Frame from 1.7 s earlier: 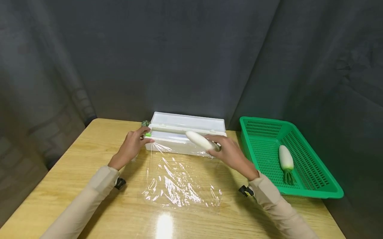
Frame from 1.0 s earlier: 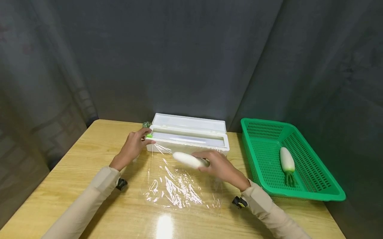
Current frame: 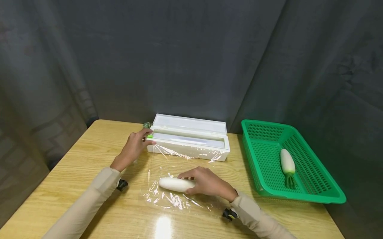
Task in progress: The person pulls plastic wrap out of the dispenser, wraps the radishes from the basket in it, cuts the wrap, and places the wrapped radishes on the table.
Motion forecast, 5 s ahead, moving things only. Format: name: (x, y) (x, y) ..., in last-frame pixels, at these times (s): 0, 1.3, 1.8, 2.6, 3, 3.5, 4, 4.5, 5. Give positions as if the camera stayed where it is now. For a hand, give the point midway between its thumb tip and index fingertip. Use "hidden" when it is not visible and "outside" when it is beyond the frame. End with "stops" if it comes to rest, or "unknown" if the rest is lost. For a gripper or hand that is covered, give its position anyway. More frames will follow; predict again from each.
left hand: (154, 137) (154, 137) (154, 137) (154, 138) (154, 140) (162, 164) (154, 206) (148, 211) (146, 207)
right hand: (183, 188) (185, 188) (195, 185) (199, 201) (201, 212) (203, 219) (207, 224) (212, 219) (212, 215)

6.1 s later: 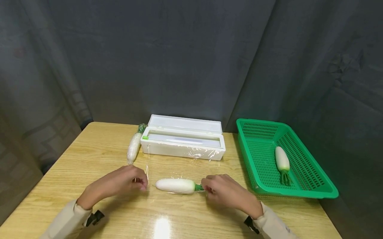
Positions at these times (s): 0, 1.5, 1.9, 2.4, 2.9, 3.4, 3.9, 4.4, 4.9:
white radish with green stem: (178, 186) (178, 186) (179, 180) (179, 180) (179, 179) (180, 178) (179, 177) (178, 175) (180, 173)
clear plastic wrap sheet: (179, 177) (180, 174) (181, 173) (181, 173) (180, 172) (181, 171) (180, 170) stops
left hand: (145, 192) (149, 174) (154, 165) (165, 177) (168, 183) (168, 181) (167, 183) (170, 180) (174, 177)
right hand: (213, 195) (209, 179) (197, 186) (198, 186) (197, 184) (196, 182) (189, 180) (188, 179) (190, 176)

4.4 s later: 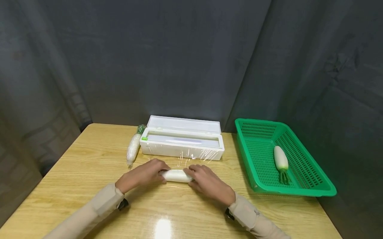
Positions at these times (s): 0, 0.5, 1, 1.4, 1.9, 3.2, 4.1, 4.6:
white radish with green stem: (178, 175) (180, 173) (181, 173) (181, 171) (181, 169) (181, 166) (179, 165) (178, 166)
clear plastic wrap sheet: (180, 169) (180, 168) (181, 167) (182, 166) (181, 165) (181, 163) (178, 161) (177, 162)
left hand: (169, 180) (174, 177) (175, 175) (174, 172) (175, 170) (175, 165) (160, 164) (161, 164)
right hand: (188, 179) (189, 176) (190, 176) (195, 176) (197, 174) (200, 171) (193, 169) (193, 169)

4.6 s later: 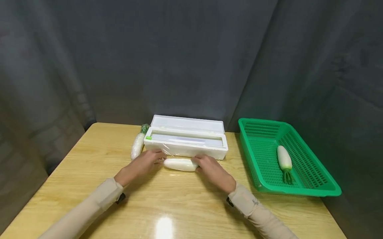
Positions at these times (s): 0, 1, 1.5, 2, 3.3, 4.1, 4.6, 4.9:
green sliding cutter tab: (148, 137) (148, 137) (148, 137) (148, 137) (150, 137) (150, 139) (158, 140) (161, 140)
left hand: (165, 163) (152, 140) stops
right hand: (197, 168) (197, 169) (190, 164) (178, 153) (149, 137) (155, 142) (161, 142) (164, 144)

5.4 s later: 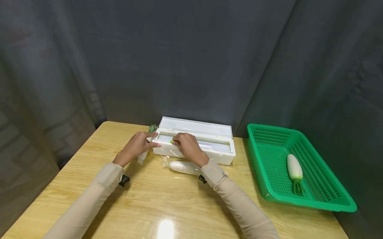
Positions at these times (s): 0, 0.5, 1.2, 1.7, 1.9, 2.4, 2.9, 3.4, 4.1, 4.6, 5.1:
green sliding cutter tab: (172, 141) (179, 143) (193, 145) (193, 145) (193, 144) (204, 146) (210, 148) (211, 148) (216, 149) (226, 150) (228, 150)
right hand: (176, 146) (181, 148) (195, 149) (193, 147) (193, 148) (204, 149) (211, 151) (211, 150) (217, 150) (229, 152) (230, 153)

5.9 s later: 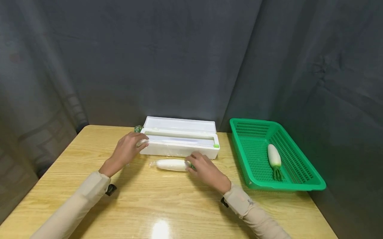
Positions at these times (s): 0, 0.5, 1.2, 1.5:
left hand: (149, 143) (150, 146) (169, 171) (169, 172)

